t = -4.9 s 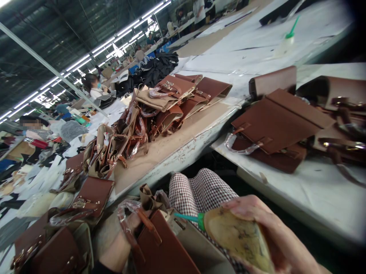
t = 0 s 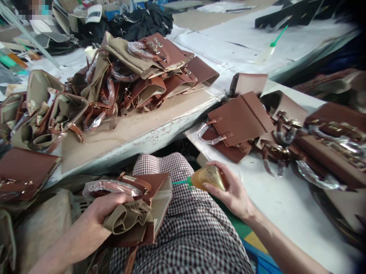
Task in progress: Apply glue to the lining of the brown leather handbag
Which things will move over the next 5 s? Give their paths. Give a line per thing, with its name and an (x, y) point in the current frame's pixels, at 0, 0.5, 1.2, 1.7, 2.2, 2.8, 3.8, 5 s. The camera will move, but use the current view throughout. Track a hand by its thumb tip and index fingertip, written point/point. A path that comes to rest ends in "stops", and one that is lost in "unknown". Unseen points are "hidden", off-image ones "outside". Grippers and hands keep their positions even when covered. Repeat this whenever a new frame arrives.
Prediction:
brown leather handbag with khaki lining: (140, 209) (140, 210) (141, 217) (141, 221) (143, 220) (144, 219) (146, 219) (96, 251)
amber glue bottle with green nozzle: (207, 179) (196, 172) (201, 184) (203, 193) (205, 192) (206, 209) (222, 215) hidden
left hand: (133, 214)/(136, 221) (130, 217)/(138, 206) (136, 238)/(141, 237) (137, 242)/(144, 232) (138, 239)/(145, 237) (135, 235)/(141, 237) (138, 238)/(146, 230) (82, 213)/(81, 208)
right hand: (204, 183)/(208, 166) (191, 176)/(194, 161) (197, 186)/(199, 172) (200, 190)/(199, 181) (203, 188)/(203, 180) (202, 205)/(199, 197) (223, 210)/(212, 195) unknown

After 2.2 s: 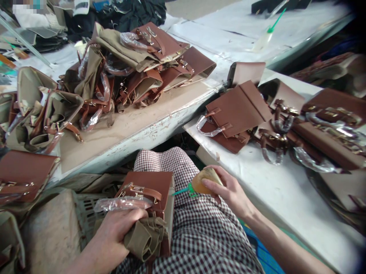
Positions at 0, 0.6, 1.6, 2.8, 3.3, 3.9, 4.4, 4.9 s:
brown leather handbag with khaki lining: (147, 212) (148, 212) (150, 211) (103, 243) (153, 207) (161, 194) (137, 209) (132, 210)
amber glue bottle with green nozzle: (206, 182) (208, 198) (224, 202) hidden (268, 190) (241, 209) (225, 216) (153, 186)
left hand: (143, 230)/(150, 228) (140, 227)/(146, 228) (143, 229)/(151, 221) (86, 208)/(85, 204) (138, 163)/(133, 159) (134, 167)/(134, 162) (120, 179)/(103, 164) (134, 175)/(115, 165)
right hand: (204, 179)/(204, 171) (204, 194)/(200, 187) (224, 198)/(214, 185) unknown

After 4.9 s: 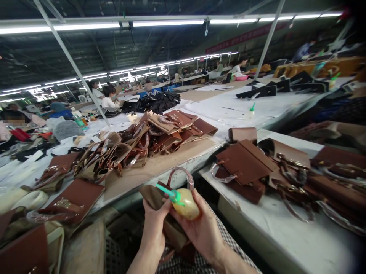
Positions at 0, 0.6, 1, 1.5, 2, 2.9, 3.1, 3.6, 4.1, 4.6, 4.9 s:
brown leather handbag with khaki lining: (170, 222) (171, 217) (171, 215) (173, 212) (170, 219) (158, 212) (159, 213) (151, 228) (162, 224) (171, 221) (171, 222)
amber glue bottle with green nozzle: (185, 203) (188, 187) (227, 212) (218, 217) (180, 192) (154, 191) (168, 189) (217, 204) (231, 201) (221, 203) (219, 201)
left hand: (172, 197)/(155, 192) (173, 203)/(157, 189) (165, 199)/(151, 190) (166, 200)/(152, 192) (166, 197)/(149, 188) (170, 203)/(149, 188) (164, 199)/(147, 188) (142, 218)/(132, 206) unknown
right hand: (193, 190)/(182, 188) (194, 176)/(175, 176) (234, 198)/(215, 197) (225, 201)/(206, 199) (186, 178)/(179, 179) (158, 174)/(152, 178) (172, 172)/(165, 176) (222, 195)/(212, 194) (229, 200)/(229, 188) (217, 204)/(223, 190) (213, 201)/(220, 189)

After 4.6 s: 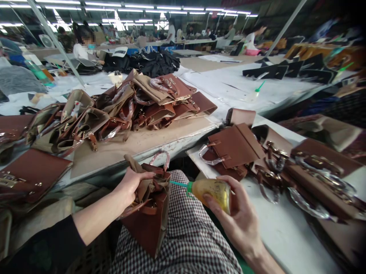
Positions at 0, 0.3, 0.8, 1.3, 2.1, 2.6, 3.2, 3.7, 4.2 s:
brown leather handbag with khaki lining: (150, 207) (150, 207) (151, 206) (150, 208) (148, 210) (147, 211) (132, 204) (135, 202) (133, 205)
amber glue bottle with green nozzle: (212, 194) (210, 192) (209, 199) (205, 215) (206, 232) (202, 237) (211, 223) (197, 205) (200, 209)
left hand: (157, 174)/(149, 168) (159, 175)/(147, 168) (162, 176)/(151, 168) (161, 177)/(153, 170) (158, 178)/(153, 170) (158, 180)/(150, 173) (126, 189)/(116, 184) (128, 191)/(120, 186) (125, 195)/(118, 192)
right hand: (207, 195)/(217, 179) (203, 192)/(214, 178) (201, 198)/(209, 184) (197, 214)/(203, 200) (202, 230)/(206, 215) (197, 238)/(201, 219) (210, 223)/(212, 204) (192, 207)/(198, 192) (196, 208)/(200, 196)

